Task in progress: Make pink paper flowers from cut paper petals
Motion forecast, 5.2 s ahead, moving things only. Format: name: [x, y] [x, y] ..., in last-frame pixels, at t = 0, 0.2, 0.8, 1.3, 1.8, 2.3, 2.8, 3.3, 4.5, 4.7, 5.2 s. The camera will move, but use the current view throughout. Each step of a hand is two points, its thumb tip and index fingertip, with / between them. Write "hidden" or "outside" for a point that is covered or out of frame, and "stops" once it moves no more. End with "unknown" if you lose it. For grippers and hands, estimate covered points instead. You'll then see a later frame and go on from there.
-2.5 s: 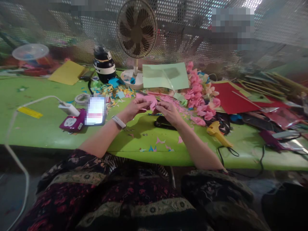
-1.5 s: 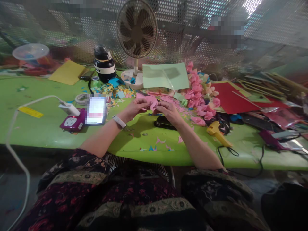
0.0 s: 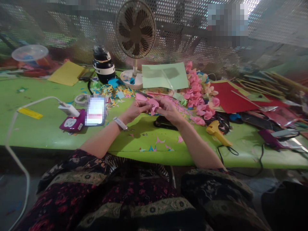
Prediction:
left hand: [155, 106]/[152, 109] [155, 106]/[151, 110] [155, 109]/[151, 111] [156, 110]/[150, 113] [152, 104]/[150, 109] [152, 105]/[152, 100] [152, 106]/[152, 100] [153, 105]/[152, 99] [150, 102]/[149, 95] [149, 100]/[152, 99] [152, 105]/[153, 100]
right hand: [151, 110]/[150, 102] [152, 109]/[150, 106] [153, 111]/[150, 106] [152, 107]/[153, 108] [155, 102]/[155, 106] [156, 102]/[156, 106] [155, 105]/[155, 98] [156, 106]/[150, 104] [157, 102]/[153, 94] [157, 101]/[155, 97] [155, 102]/[155, 99]

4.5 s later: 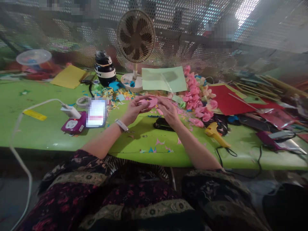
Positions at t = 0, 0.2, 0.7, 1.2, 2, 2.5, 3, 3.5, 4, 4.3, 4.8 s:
pink paper flower: [152, 103] [152, 105] [153, 105] [152, 105] [153, 106] [152, 106] [153, 106] [153, 106] [152, 108] stops
left hand: [150, 104]/[149, 97] [149, 103]/[151, 101] [152, 107]/[152, 102] [150, 106]/[152, 100] [147, 102]/[148, 99] [148, 105]/[149, 102] [150, 106]/[151, 106] [150, 106]/[151, 106] [149, 107]/[152, 107] [148, 107]/[152, 107] [150, 110]/[154, 108]
right hand: [156, 104]/[152, 97] [156, 103]/[154, 100] [155, 105]/[154, 101] [154, 106]/[153, 104] [155, 106]/[154, 104] [155, 106]/[154, 105] [159, 103]/[155, 102] [159, 104]/[156, 103] [156, 107]/[154, 106] [156, 109]/[153, 107] [155, 109]/[151, 108]

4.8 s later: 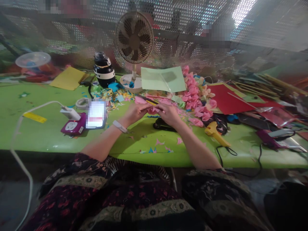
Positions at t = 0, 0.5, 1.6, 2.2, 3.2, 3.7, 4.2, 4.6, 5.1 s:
left hand: [149, 110]/[153, 108] [149, 110]/[153, 107] [151, 111]/[152, 109] [149, 119]/[154, 104] [152, 107]/[150, 101] [152, 106]/[152, 104] stops
right hand: [155, 109]/[150, 109] [158, 109]/[151, 106] [156, 111]/[154, 114] [153, 118]/[148, 115] [153, 106]/[151, 105] [153, 110]/[152, 102] [152, 107]/[154, 103] [155, 107]/[153, 105] [155, 106]/[154, 105]

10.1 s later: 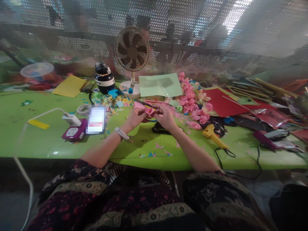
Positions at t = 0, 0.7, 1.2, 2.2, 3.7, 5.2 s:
left hand: [150, 113]/[150, 114] [151, 117]/[148, 117] [151, 116]/[148, 118] [147, 110]/[145, 112] [137, 108]/[136, 111] [144, 114]/[139, 114]
right hand: [153, 115]/[151, 107] [152, 118]/[148, 106] [153, 116]/[149, 104] [162, 108]/[158, 109] [160, 113]/[158, 115] [165, 111]/[164, 110]

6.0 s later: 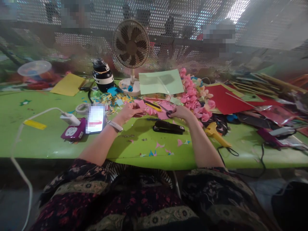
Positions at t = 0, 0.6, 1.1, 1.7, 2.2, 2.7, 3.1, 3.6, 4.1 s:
black-handled scissors: [167, 112] [164, 109] [155, 110] [154, 110] [154, 110] stops
folded pink paper square: [141, 105] [142, 100] [140, 97] [141, 98] [140, 99] [140, 99] [140, 99] [140, 100] [141, 101]
left hand: [147, 110]/[144, 110] [146, 106]/[144, 106] [146, 102]/[143, 103] [146, 105]/[145, 104] [145, 105]/[143, 105] [144, 99]/[141, 104] [144, 99]/[141, 104] [145, 101]/[143, 105] [146, 102]/[143, 107]
right hand: [170, 116]/[176, 115] [167, 115]/[168, 113] [151, 118]/[158, 115] [151, 118]/[157, 117] stops

